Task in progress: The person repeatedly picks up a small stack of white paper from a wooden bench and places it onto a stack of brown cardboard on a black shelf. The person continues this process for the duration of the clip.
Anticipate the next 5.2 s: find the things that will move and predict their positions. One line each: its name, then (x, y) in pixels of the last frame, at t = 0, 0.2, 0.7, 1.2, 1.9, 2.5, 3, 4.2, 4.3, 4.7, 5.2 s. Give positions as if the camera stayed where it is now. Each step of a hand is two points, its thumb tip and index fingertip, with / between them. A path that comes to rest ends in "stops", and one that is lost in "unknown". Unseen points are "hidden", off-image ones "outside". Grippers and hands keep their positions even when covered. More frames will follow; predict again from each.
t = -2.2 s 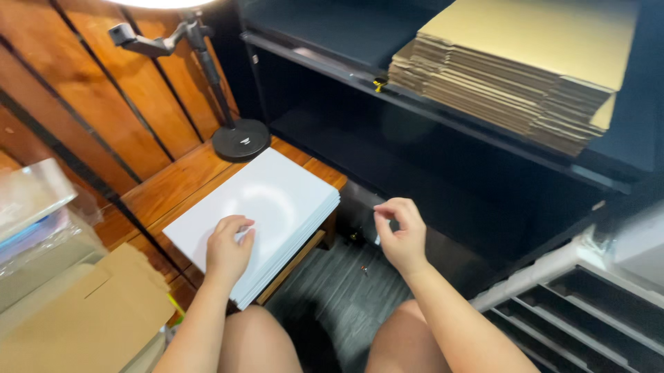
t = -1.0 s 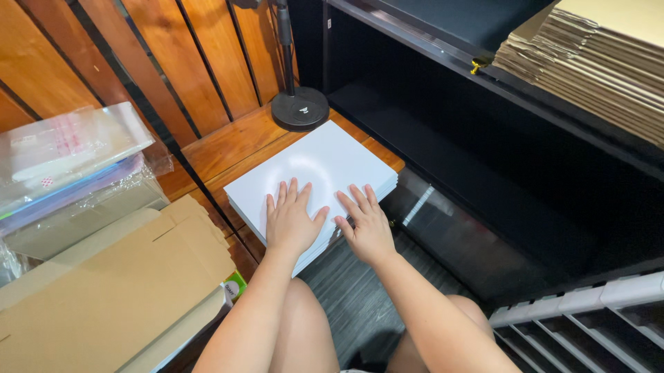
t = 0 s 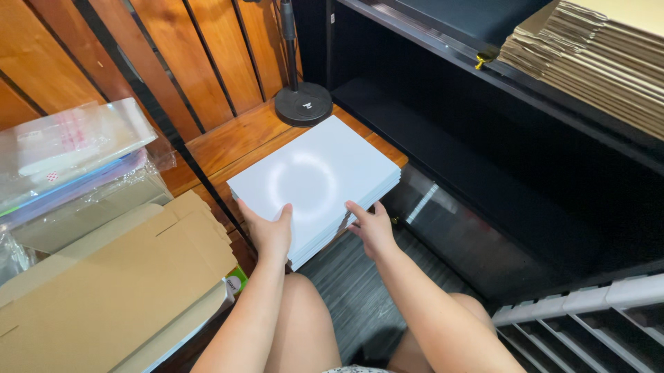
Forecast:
thick stack of white paper: (314, 189) (314, 188) (326, 175) (328, 174) (297, 182) stops
glossy white paper sheet: (314, 182) (315, 182) (327, 170) (328, 169) (332, 170) (331, 169) (330, 168) (331, 163) (330, 163) (331, 167) (351, 173)
left hand: (288, 206)/(239, 203) (289, 206)/(239, 202) (304, 195)/(255, 189) (303, 194)/(257, 189) (269, 180)/(249, 165) (268, 178)/(250, 164) (268, 166)/(254, 169) (313, 210)/(313, 213) (307, 208)/(307, 210) (296, 200)/(278, 197) (287, 209)/(279, 199)
right hand: (346, 200)/(375, 203) (346, 201)/(374, 203) (360, 187)/(386, 194) (370, 185)/(391, 193) (370, 193)/(387, 171) (352, 203)/(365, 183) (351, 203)/(365, 184) (315, 214)/(316, 223) (314, 216)/(315, 223) (329, 223)/(333, 227) (386, 229)/(390, 231)

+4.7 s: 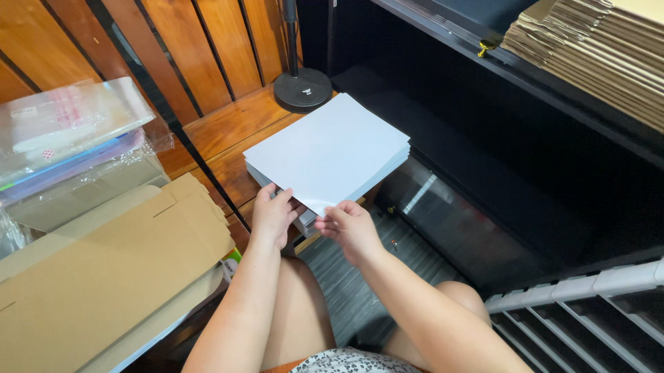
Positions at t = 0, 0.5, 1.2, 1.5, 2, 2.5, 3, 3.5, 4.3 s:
glossy white paper sheet: (328, 151) (348, 158) (364, 158) (366, 158) (367, 154) (360, 144) (347, 169) (350, 156) outside
left hand: (292, 184)/(275, 182) (283, 193)/(275, 183) (320, 210)/(312, 198) (324, 208)/(316, 196) (323, 196)/(313, 180) (303, 188)/(294, 168) (305, 214)/(294, 198) (301, 203)/(291, 178) outside
right hand: (325, 208)/(329, 212) (381, 215)/(385, 217) (422, 202)/(422, 201) (416, 203)/(415, 199) (423, 196)/(424, 181) (428, 179)/(421, 158) (398, 215)/(400, 204) (405, 204)/(407, 184) outside

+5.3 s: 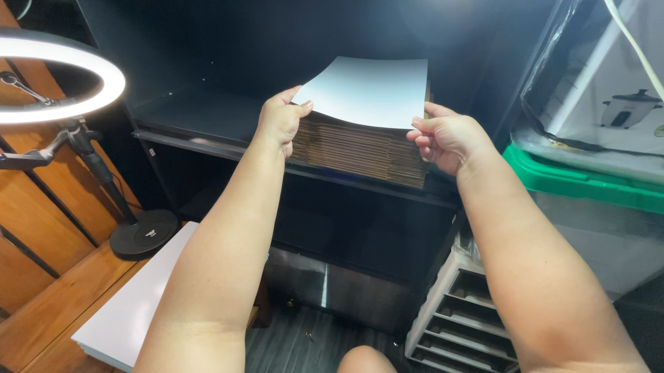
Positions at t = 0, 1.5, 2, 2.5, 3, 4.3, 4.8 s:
glossy white paper sheet: (369, 90) (369, 102) (371, 102) (373, 102) (359, 106) stops
left hand: (316, 102)/(304, 88) (309, 118)/(297, 106) (308, 123)/(306, 111) (308, 124)/(307, 113) (257, 200)/(242, 179) (144, 362)/(139, 352) (145, 362)/(138, 350)
right hand: (411, 120)/(423, 106) (420, 129)/(435, 113) (416, 143)/(422, 130) (415, 143)/(421, 131) (398, 183)/(407, 170) (195, 342)/(187, 321) (195, 344)/(188, 321)

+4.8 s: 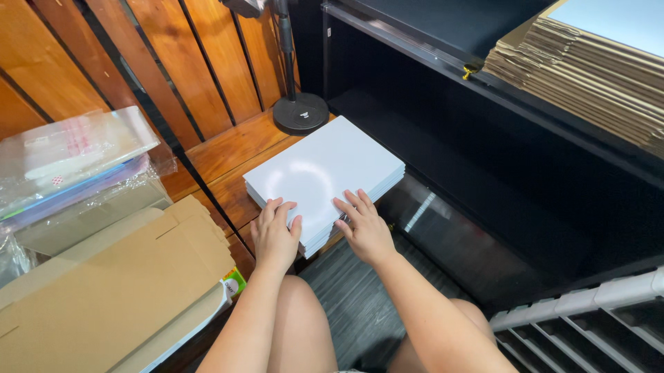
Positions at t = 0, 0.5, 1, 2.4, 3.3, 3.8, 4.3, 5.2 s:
glossy white paper sheet: (324, 174) (324, 174) (324, 174) (324, 174) (328, 171) (325, 172) (323, 174) (353, 183)
left hand: (298, 217)/(294, 206) (298, 215)/(293, 206) (319, 236)/(300, 208) (324, 231)/(300, 208) (323, 232)/(301, 207) (307, 240)/(275, 216) (289, 206)/(264, 204) (306, 223)/(294, 207)
right hand: (335, 222)/(334, 201) (336, 220)/(335, 201) (337, 216)/(339, 195) (406, 167)/(403, 161) (343, 207)/(340, 206) (308, 226)/(314, 227) (309, 229)/(315, 223) (399, 231)/(405, 206)

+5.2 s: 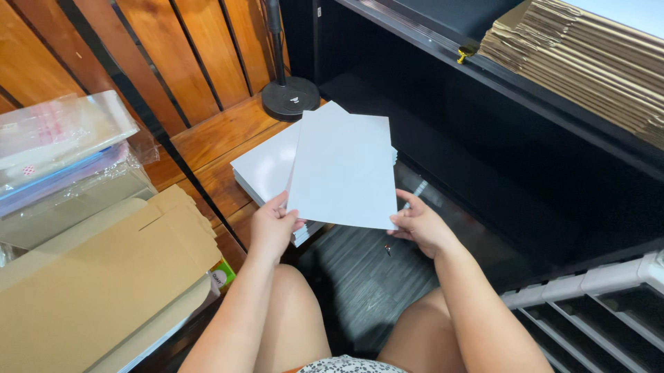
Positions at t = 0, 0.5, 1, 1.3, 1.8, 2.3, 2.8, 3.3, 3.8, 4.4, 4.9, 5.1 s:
glossy white paper sheet: (342, 170) (342, 173) (334, 169) (334, 168) (332, 167) (343, 118) (521, 3) outside outside outside outside outside
left hand: (295, 212)/(283, 195) (314, 230)/(297, 211) (301, 216)/(286, 202) (302, 215)/(290, 201) (298, 211)/(281, 188) (288, 187)/(271, 134) (410, 51)/(410, 5) outside outside outside outside outside
right hand: (390, 219)/(396, 193) (401, 209)/(402, 187) (391, 204)/(392, 184) (390, 203)/(391, 190) (385, 203)/(387, 183) (415, 176)/(419, 138) (625, 101)/(646, 47) outside outside outside outside outside

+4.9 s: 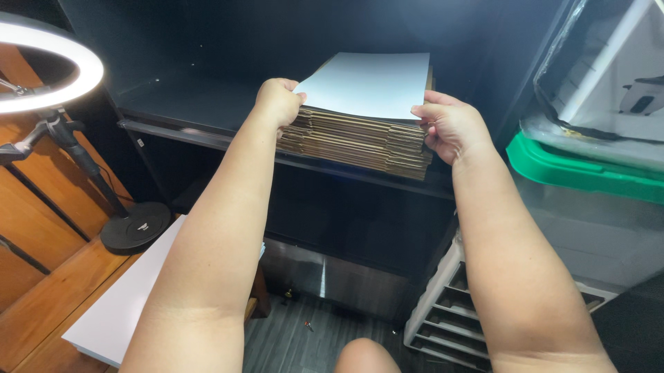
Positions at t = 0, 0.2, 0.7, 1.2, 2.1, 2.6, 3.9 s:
glossy white paper sheet: (368, 85) (367, 85) (369, 87) (368, 87) (353, 91) stops
left hand: (305, 100)/(300, 90) (302, 95)/(294, 87) (305, 104)/(302, 95) (299, 110)/(303, 109) (151, 344)/(146, 329) (147, 358)/(145, 344) (143, 360)/(139, 342)
right hand: (410, 111)/(419, 92) (412, 113)/(417, 99) (415, 118)/(423, 105) (417, 128)/(415, 117) (276, 246)/(272, 245) (218, 304)/(218, 288) (222, 327)/(204, 296)

